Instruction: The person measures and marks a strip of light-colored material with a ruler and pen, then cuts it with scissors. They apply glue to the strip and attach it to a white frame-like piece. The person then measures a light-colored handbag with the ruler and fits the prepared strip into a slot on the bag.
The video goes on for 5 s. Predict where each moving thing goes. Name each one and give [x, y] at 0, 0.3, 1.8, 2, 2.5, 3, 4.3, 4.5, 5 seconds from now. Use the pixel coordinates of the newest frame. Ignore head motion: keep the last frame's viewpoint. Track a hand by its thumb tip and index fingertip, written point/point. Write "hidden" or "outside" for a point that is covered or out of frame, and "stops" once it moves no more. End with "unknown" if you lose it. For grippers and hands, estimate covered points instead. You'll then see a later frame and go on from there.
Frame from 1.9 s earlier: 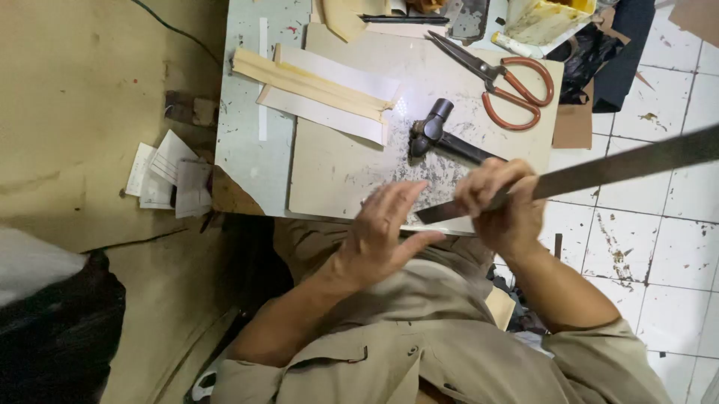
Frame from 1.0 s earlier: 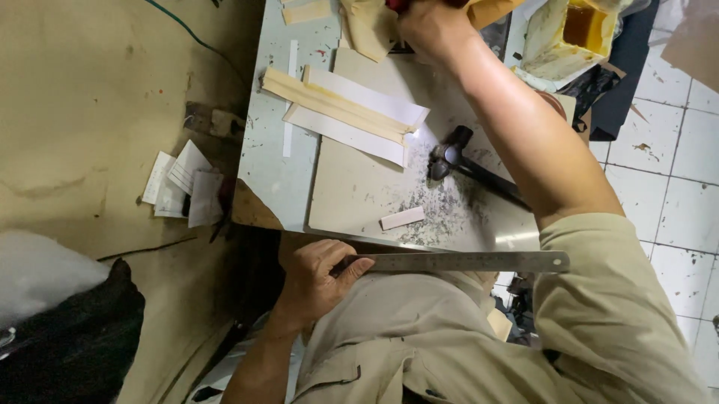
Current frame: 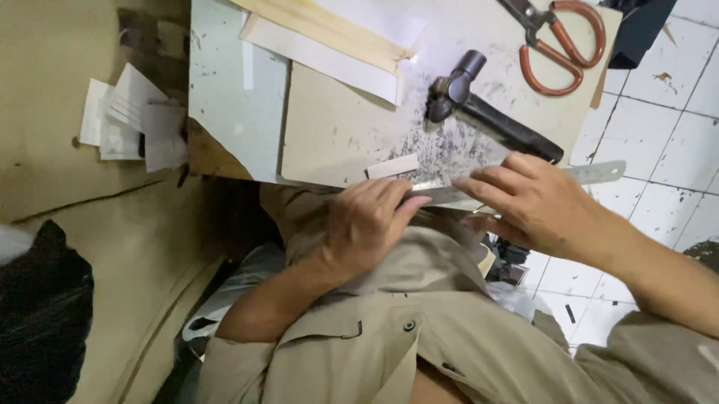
steel ruler: [508, 184] [523, 183] [469, 162] stops
small pale strip: [392, 167] [392, 167] [397, 157] [395, 160] [409, 175] [408, 178] [390, 162] [390, 168] [383, 169]
red-handled scissors: [541, 25] [541, 25] [545, 26] [539, 85] [476, 227] [475, 231] [552, 57] [538, 45] [534, 48]
thin gold pen refill: [481, 210] [524, 182] [465, 143] [465, 143] [465, 143] [465, 143] [465, 143] [465, 143] [444, 137]
left hand: [429, 204]/[409, 195] [386, 186]/[376, 157] [414, 158]/[410, 163] [416, 159]/[414, 161] [427, 175]/[427, 176] [424, 178]/[426, 180] [399, 169]/[405, 157] [393, 171]/[402, 163] [366, 176]/[367, 162]
right hand: [468, 223]/[455, 181] [533, 191]/[515, 169] [552, 60]/[551, 15] [536, 131]/[531, 79] [472, 251]/[453, 224] [465, 244]/[448, 223] [544, 78]/[550, 32] [536, 61]/[541, 34] [453, 133]/[448, 125]

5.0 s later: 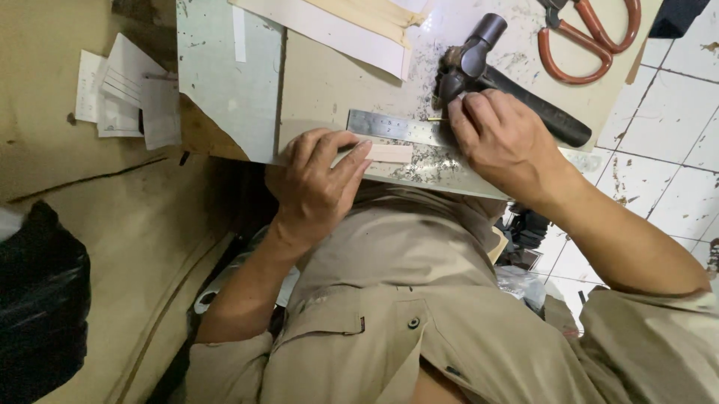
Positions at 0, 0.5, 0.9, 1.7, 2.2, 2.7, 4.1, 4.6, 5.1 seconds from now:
steel ruler: [449, 137] [454, 136] [468, 142] [528, 163] [525, 160] [521, 158] [500, 153] stops
thin gold pen refill: [452, 119] [463, 131] [489, 145] [509, 154] [523, 160] [524, 166] [396, 148] [396, 138] [397, 152]
left hand: [366, 160]/[367, 145] [403, 193]/[400, 163] [391, 186]/[398, 162] [386, 181]/[407, 163] [387, 183]/[404, 162] [387, 182]/[405, 162] [385, 187]/[398, 158] stops
right hand: [463, 115]/[458, 105] [472, 134]/[469, 121] [475, 156]/[490, 141] [518, 162]/[519, 162] [501, 160]/[518, 159] [496, 166]/[517, 148] [415, 151]/[408, 150] [409, 149]/[404, 146] [407, 155]/[402, 157]

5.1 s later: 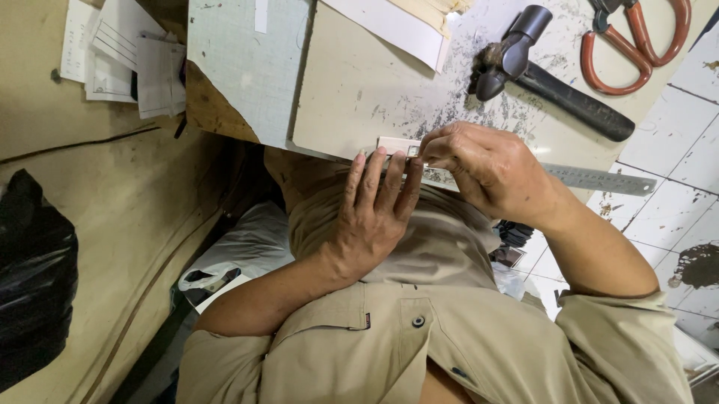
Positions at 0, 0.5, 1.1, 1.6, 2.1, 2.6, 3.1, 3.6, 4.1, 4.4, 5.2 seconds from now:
steel ruler: [548, 175] [548, 175] [531, 177] outside hidden hidden hidden outside outside stops
thin gold pen refill: [429, 157] [433, 142] hidden hidden hidden hidden hidden hidden hidden hidden hidden
left hand: [399, 190]/[419, 161] [399, 189]/[420, 160] [421, 195]/[416, 171] [400, 142]/[384, 151] [397, 125]/[371, 151] [393, 123]/[370, 142] [396, 124]/[372, 142] [399, 139]/[385, 141] [387, 166]/[389, 129] [393, 163]/[392, 135] [403, 142]/[400, 129]
right hand: [435, 160]/[428, 160] [445, 143]/[438, 139] [533, 184]/[544, 169] [636, 31]/[648, 16] outside outside outside outside outside outside outside

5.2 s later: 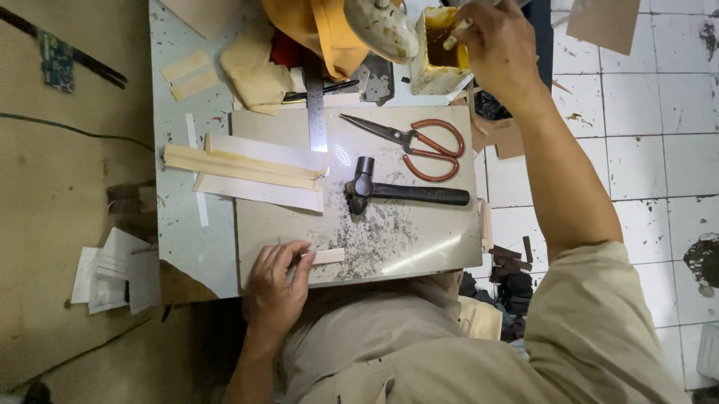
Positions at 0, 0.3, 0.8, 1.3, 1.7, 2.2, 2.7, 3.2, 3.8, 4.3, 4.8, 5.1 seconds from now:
white glue applicator stick: [460, 30] [451, 38] [454, 79] [328, 250] [314, 251] [319, 252] [318, 249] [317, 251] [314, 250] [324, 256] [315, 248] [318, 248]
left hand: [311, 255]/[308, 248] [308, 250]/[298, 238] [306, 243]/[293, 233] [307, 244]/[286, 233] stops
right hand: [466, 31]/[463, 20] [456, 32]/[452, 21] [461, 68]/[464, 68] [342, 245]/[331, 244] [325, 256]/[311, 251] [328, 257]/[317, 252] [329, 253]/[316, 248] [323, 260]/[314, 250] [320, 260]/[310, 251] [331, 267]/[317, 259] [320, 257]/[311, 249] [324, 259]/[313, 250]

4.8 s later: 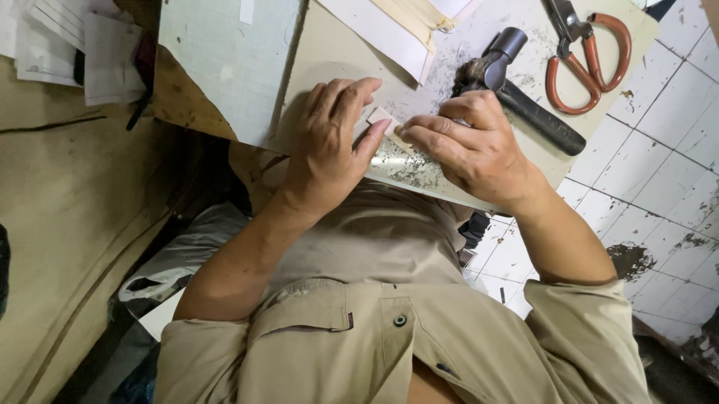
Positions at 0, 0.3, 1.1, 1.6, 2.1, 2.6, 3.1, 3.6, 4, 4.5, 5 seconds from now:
small pale strip: [390, 127] [391, 127] [393, 127] [391, 127] [391, 128] [396, 128] [396, 128] [395, 128] [407, 120] [405, 129] [403, 110]
white glue applicator stick: [413, 131] [416, 132] [436, 143] [418, 131] [412, 138] [441, 138] [435, 142] [426, 149] [696, 5] outside outside
left hand: [384, 118]/[378, 84] [384, 118]/[377, 84] [385, 118]/[379, 82] [384, 117]/[378, 82] [385, 120]/[379, 85] [385, 121]/[379, 85] [387, 120]/[380, 85] [387, 119]/[381, 85] [390, 112]/[395, 95] [390, 122]/[391, 109] [379, 111]/[378, 107]
right hand: [415, 146]/[407, 129] [415, 149]/[407, 131] [429, 159]/[426, 143] [416, 147]/[411, 131] [404, 158]/[402, 141] [439, 151]/[429, 138] [434, 155]/[422, 143] [422, 159]/[418, 148] [673, 26]/[674, 11] outside outside

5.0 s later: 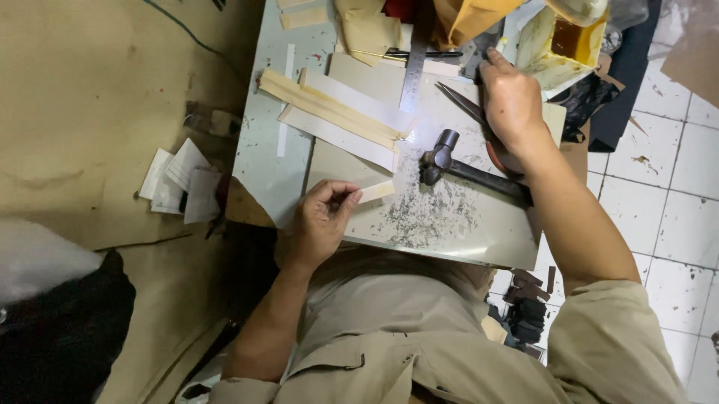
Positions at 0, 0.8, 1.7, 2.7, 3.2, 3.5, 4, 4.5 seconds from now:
small pale strip: [374, 192] [343, 187] [256, 363] hidden hidden hidden hidden hidden
left hand: [358, 195]/[358, 193] [341, 210]/[334, 198] [279, 383]/[261, 375] [297, 168]/[298, 157] [297, 170]/[297, 160] [299, 171]/[296, 159] [290, 169]/[298, 163] outside/[112, 391]
right hand: [501, 87]/[483, 68] [364, 211]/[362, 209] [286, 359]/[280, 358] unknown

